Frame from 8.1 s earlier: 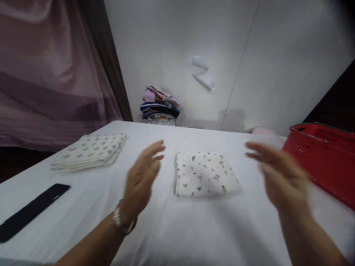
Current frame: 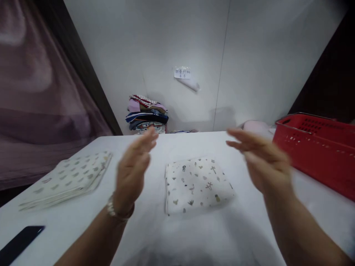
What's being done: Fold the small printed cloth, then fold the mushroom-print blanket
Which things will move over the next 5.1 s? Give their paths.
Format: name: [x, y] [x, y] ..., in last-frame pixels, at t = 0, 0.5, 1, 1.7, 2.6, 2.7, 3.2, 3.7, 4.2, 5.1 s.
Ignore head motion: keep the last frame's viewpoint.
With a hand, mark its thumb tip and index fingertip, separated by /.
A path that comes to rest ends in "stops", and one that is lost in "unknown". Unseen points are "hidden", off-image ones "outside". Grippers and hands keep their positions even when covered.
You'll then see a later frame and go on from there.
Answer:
right hand: [243, 154]/[238, 137] [220, 179]/[220, 173] [216, 164]/[218, 163] [215, 168]/[222, 174] [206, 162]/[203, 160] [204, 161]/[202, 160] [205, 159]/[204, 160] [200, 162]/[198, 158] unknown

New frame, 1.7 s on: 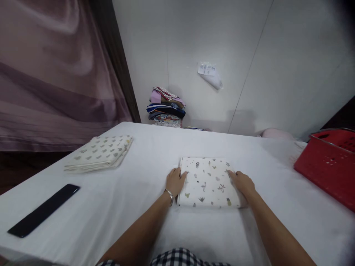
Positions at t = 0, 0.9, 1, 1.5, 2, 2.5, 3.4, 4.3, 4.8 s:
left hand: [185, 173]/[183, 171] [184, 160]/[184, 157] [183, 160]/[185, 157] [183, 158]/[183, 159] [183, 158]/[183, 159] [180, 157]/[181, 158] [181, 167]/[181, 170] stops
right hand: [229, 171]/[235, 178] [220, 163]/[217, 160] [218, 161]/[215, 160] [219, 159]/[217, 161] [214, 161]/[212, 158] unknown

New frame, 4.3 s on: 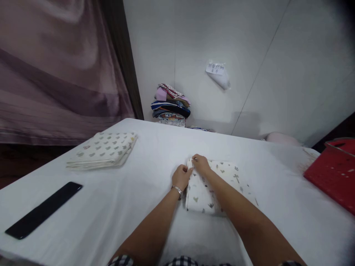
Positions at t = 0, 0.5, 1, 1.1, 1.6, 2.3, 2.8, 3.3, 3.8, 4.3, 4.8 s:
left hand: [191, 168]/[188, 171] [189, 168]/[188, 171] [187, 167]/[187, 166] [187, 167]/[186, 166] [188, 167]/[187, 165] [187, 196]/[186, 199] [192, 205]/[187, 205] [192, 205]/[188, 205] [191, 204]/[188, 209] [191, 202]/[187, 207] [190, 197]/[186, 205]
right hand: [194, 160]/[192, 160] [193, 159]/[191, 160] [189, 166]/[186, 162] [188, 166]/[186, 161] [202, 177]/[203, 167] [199, 202]/[196, 190] [198, 206]/[194, 194] stops

